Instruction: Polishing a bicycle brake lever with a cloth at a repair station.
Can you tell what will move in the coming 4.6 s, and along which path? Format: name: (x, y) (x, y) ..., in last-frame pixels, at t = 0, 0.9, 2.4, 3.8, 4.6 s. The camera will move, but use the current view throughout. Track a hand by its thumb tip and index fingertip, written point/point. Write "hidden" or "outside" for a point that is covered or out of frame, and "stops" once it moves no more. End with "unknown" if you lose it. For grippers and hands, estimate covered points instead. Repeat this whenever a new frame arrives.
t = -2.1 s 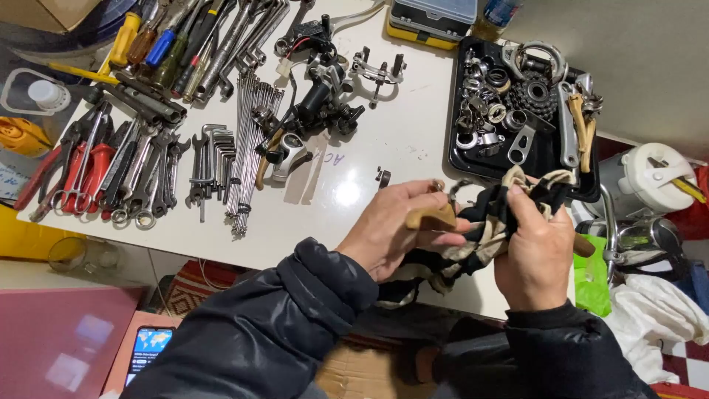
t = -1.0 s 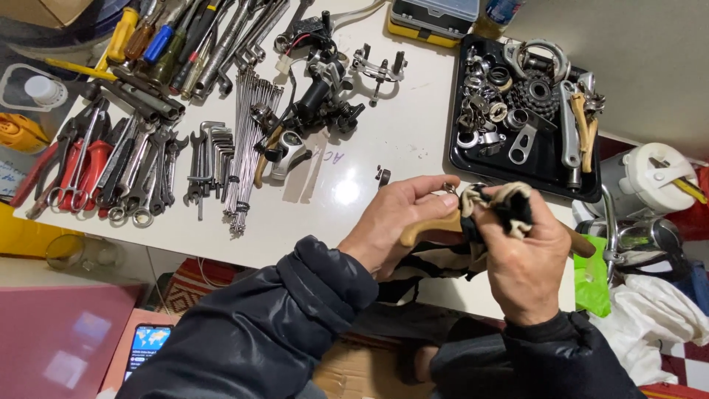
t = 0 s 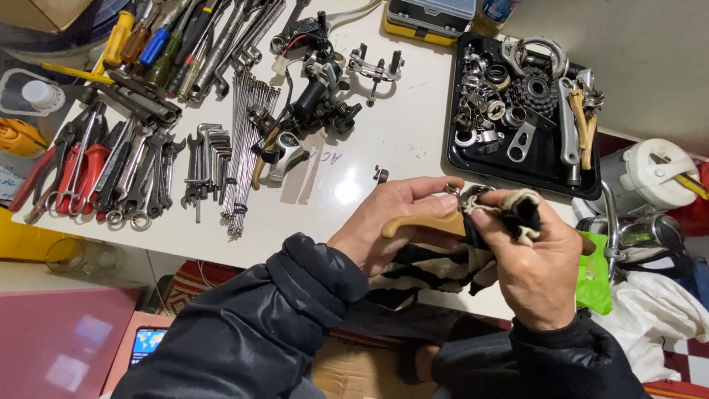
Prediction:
black and cream striped cloth: (471, 244) (471, 255) (476, 258) (482, 246) (480, 244)
right hand: (478, 211)/(483, 204) (472, 228)/(475, 227) (487, 212)/(491, 211) (493, 201)/(501, 197) (479, 216)/(490, 207)

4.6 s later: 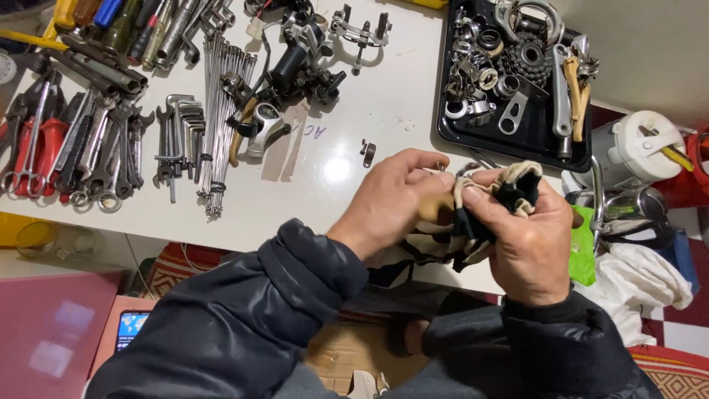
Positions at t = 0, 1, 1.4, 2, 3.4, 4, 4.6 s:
tan brake lever with metal clamp: (436, 206) (436, 189) (432, 192) (446, 213) (433, 227) (437, 182) (434, 179)
black and cream striped cloth: (471, 222) (483, 206) (475, 203) (497, 189) (479, 225) (457, 222) (451, 225)
left hand: (450, 178)/(449, 162) (447, 170)/(452, 165) (449, 171)/(452, 164) (448, 177)/(451, 157) (461, 199)/(459, 186) (447, 187)/(447, 166) (446, 190)/(448, 158)
right hand: (469, 192)/(481, 183) (501, 167)/(502, 161) (477, 184)/(490, 168) (541, 164)/(559, 152) (480, 185)/(493, 172) (464, 193)/(463, 177) (452, 205)/(462, 174)

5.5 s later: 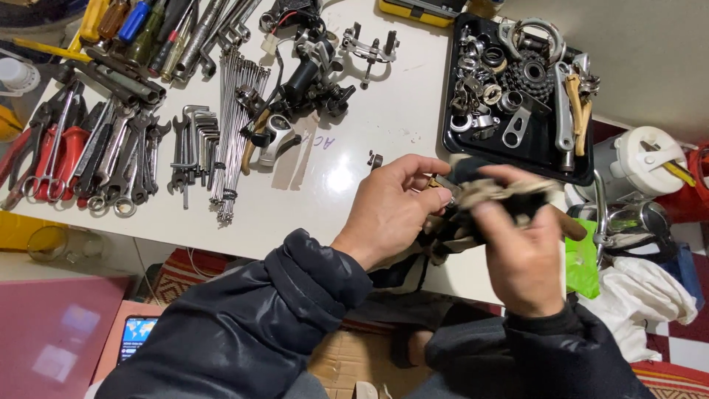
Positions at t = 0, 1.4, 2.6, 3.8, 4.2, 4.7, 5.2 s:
tan brake lever with metal clamp: (441, 185) (438, 186) (449, 193) (450, 199) (437, 224) (442, 217) (442, 216)
black and cream striped cloth: (471, 216) (455, 231) (477, 227) (468, 237) (483, 224) (478, 218) (481, 217)
left hand: (449, 193)/(451, 174) (439, 192)/(440, 173) (449, 196)/(449, 176) (456, 209)/(456, 187) (449, 193)/(444, 184) (444, 182)/(428, 178) (441, 187)/(444, 199)
right hand: (478, 202)/(485, 173) (455, 210)/(465, 185) (510, 186)/(518, 175) (481, 214)/(484, 202) (512, 188)/(521, 180) (465, 199)/(473, 188) (455, 203)/(463, 188)

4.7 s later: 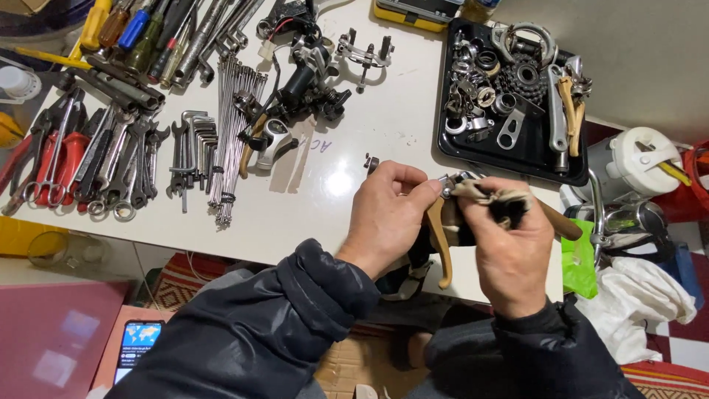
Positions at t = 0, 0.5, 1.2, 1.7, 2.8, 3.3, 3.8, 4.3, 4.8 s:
tan brake lever with metal clamp: (436, 216) (436, 215) (452, 174) (457, 180) (425, 208) (431, 225) (436, 225) (441, 231) (431, 231)
black and cream striped cloth: (471, 216) (474, 215) (469, 212) (479, 202) (486, 206) (473, 219) (474, 222) (483, 218) (474, 231)
left hand: (437, 182)/(422, 178) (434, 187)/(439, 199) (453, 175)/(456, 164) (466, 198)/(456, 178) (415, 177)/(425, 173) (438, 188)/(447, 187) (439, 189)/(443, 191) (449, 197)/(455, 196) (440, 191)/(445, 196)
right hand: (458, 199)/(466, 187) (448, 202)/(456, 187) (461, 193)/(472, 173) (464, 196)/(480, 187) (493, 187)/(507, 181) (460, 201)/(475, 194) (459, 211)/(464, 195) (492, 193)/(503, 182) (468, 216)/(461, 202)

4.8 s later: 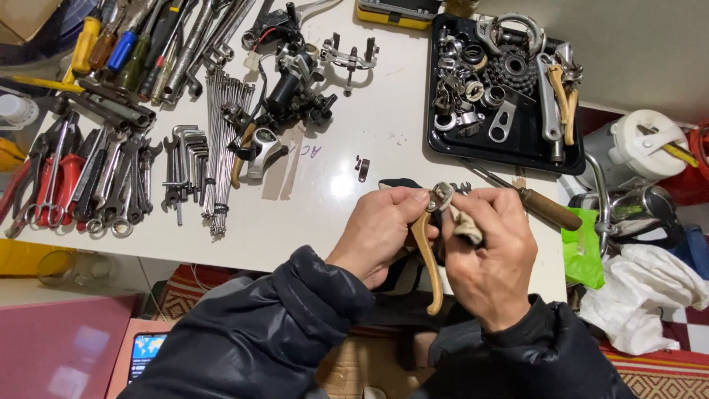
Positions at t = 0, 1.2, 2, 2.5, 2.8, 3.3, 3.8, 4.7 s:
tan brake lever with metal clamp: (421, 229) (424, 220) (428, 226) (421, 241) (425, 237) (407, 208) (439, 210) (428, 223)
black and cream striped cloth: (460, 227) (462, 208) (467, 231) (470, 262) (469, 256) (482, 204) (460, 236) (474, 227)
left hand: (426, 188)/(434, 193) (425, 184)/(437, 195) (439, 186)/(446, 195) (450, 204)/(449, 203) (449, 197)/(452, 196) (416, 169)/(428, 176) (440, 188)/(450, 205) (440, 185)/(443, 198)
right hand: (453, 212)/(445, 199) (451, 207)/(458, 172) (462, 197)/(461, 177) (474, 224)/(487, 212) (480, 197)/(491, 183) (518, 182)/(527, 163) (469, 202)/(466, 189) (483, 188)/(491, 169)

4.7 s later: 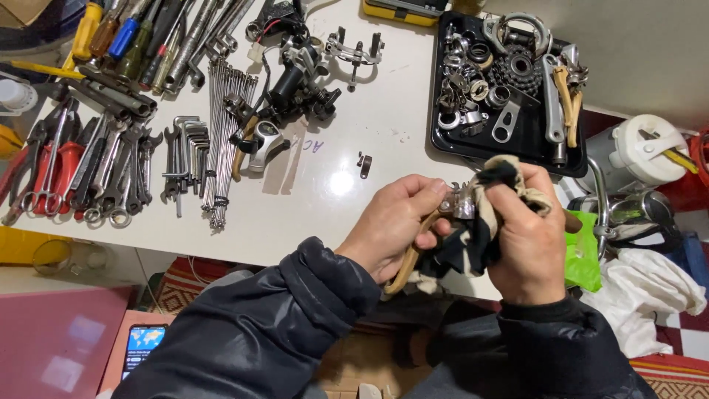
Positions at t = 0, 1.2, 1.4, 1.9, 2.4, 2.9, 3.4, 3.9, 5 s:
tan brake lever with metal clamp: (430, 222) (430, 213) (422, 206) (418, 237) (419, 237) (415, 216) (458, 182) (419, 168) (429, 182)
black and cream striped cloth: (476, 227) (470, 257) (482, 229) (467, 221) (460, 229) (449, 242) (480, 218) (481, 220) (465, 242)
left hand: (443, 184)/(446, 197) (446, 172)/(450, 184) (428, 160)/(440, 178) (445, 177)/(447, 183) (441, 173)/(441, 184) (424, 158)/(427, 174) (463, 203)/(449, 190) (450, 220)/(464, 184) (452, 193)/(455, 179)
right hand: (487, 188)/(496, 169) (487, 179)/(450, 185) (510, 178)/(506, 174) (463, 204)/(467, 199) (454, 211)/(466, 202) (453, 216)/(461, 216) (504, 188)/(502, 177) (476, 210)/(482, 188) (475, 220)/(467, 193)

